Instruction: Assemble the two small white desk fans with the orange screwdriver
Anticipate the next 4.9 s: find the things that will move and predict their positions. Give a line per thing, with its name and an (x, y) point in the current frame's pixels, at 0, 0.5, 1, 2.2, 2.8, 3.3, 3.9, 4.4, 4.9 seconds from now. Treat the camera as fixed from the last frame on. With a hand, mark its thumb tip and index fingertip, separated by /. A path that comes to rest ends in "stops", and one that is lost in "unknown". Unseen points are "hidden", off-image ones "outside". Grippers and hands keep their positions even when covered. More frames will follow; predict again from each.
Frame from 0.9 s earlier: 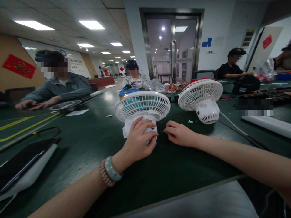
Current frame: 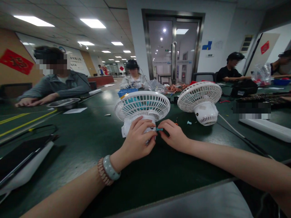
small teal plastic knob: (160, 129) (157, 128) (156, 127) stops
right hand: (162, 132)/(157, 131) (160, 130)/(158, 128) (159, 130)/(156, 129) (158, 130)/(153, 126) (159, 130)/(153, 125) (160, 129)/(155, 121) (165, 136)/(158, 135) (165, 135)/(161, 138) (164, 135)/(162, 137)

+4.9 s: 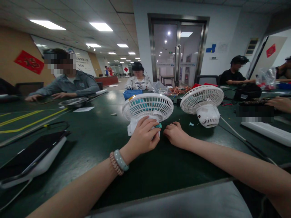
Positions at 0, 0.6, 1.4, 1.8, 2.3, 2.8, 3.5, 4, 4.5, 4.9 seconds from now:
left hand: (157, 134)/(162, 132) (158, 134)/(162, 132) (161, 133)/(163, 133) (160, 134)/(163, 133) (160, 134)/(164, 132) (159, 135)/(163, 131) (139, 118)/(139, 112) (156, 129)/(160, 122) (159, 131)/(163, 124) (161, 131)/(162, 124)
right hand: (167, 134)/(165, 136) (168, 131)/(164, 131) (167, 113)/(166, 111) (166, 123)/(166, 120) (164, 128)/(164, 125) (165, 127)/(165, 125) (164, 125)/(163, 123) (166, 124)/(165, 122) stops

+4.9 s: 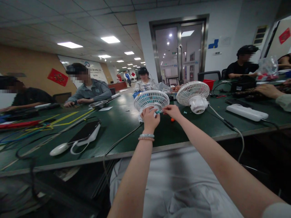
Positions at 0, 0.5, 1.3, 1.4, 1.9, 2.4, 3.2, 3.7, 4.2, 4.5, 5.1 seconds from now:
orange and black screwdriver: (173, 119) (173, 119) (173, 119) (173, 119) hidden hidden hidden (177, 102) (176, 103) stops
right hand: (163, 111)/(162, 111) (162, 112)/(161, 111) (161, 112)/(160, 111) (161, 112)/(160, 111) (160, 112)/(158, 112) (159, 114)/(156, 112) (170, 120)/(172, 115) (184, 97)/(186, 94) (183, 97)/(184, 94) stops

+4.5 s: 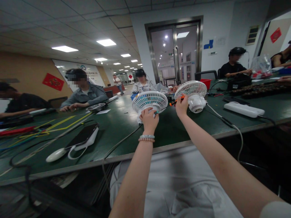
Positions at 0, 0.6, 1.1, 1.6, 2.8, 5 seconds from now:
right hand: (180, 97)/(181, 94) (180, 96)/(181, 95) (179, 96)/(181, 96) (181, 97)/(181, 99) (180, 96)/(181, 100) (180, 96)/(179, 97)

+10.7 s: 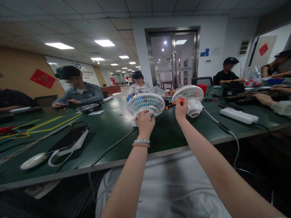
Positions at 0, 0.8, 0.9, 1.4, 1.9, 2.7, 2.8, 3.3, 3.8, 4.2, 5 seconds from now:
right hand: (179, 99)/(178, 99) (176, 96)/(175, 98) (175, 97)/(175, 98) (181, 103)/(180, 104) (183, 103)/(179, 102) (182, 103)/(179, 101) (182, 103)/(178, 101) (182, 103)/(181, 104) (182, 104)/(179, 101) (182, 104)/(181, 104) (182, 104)/(180, 105)

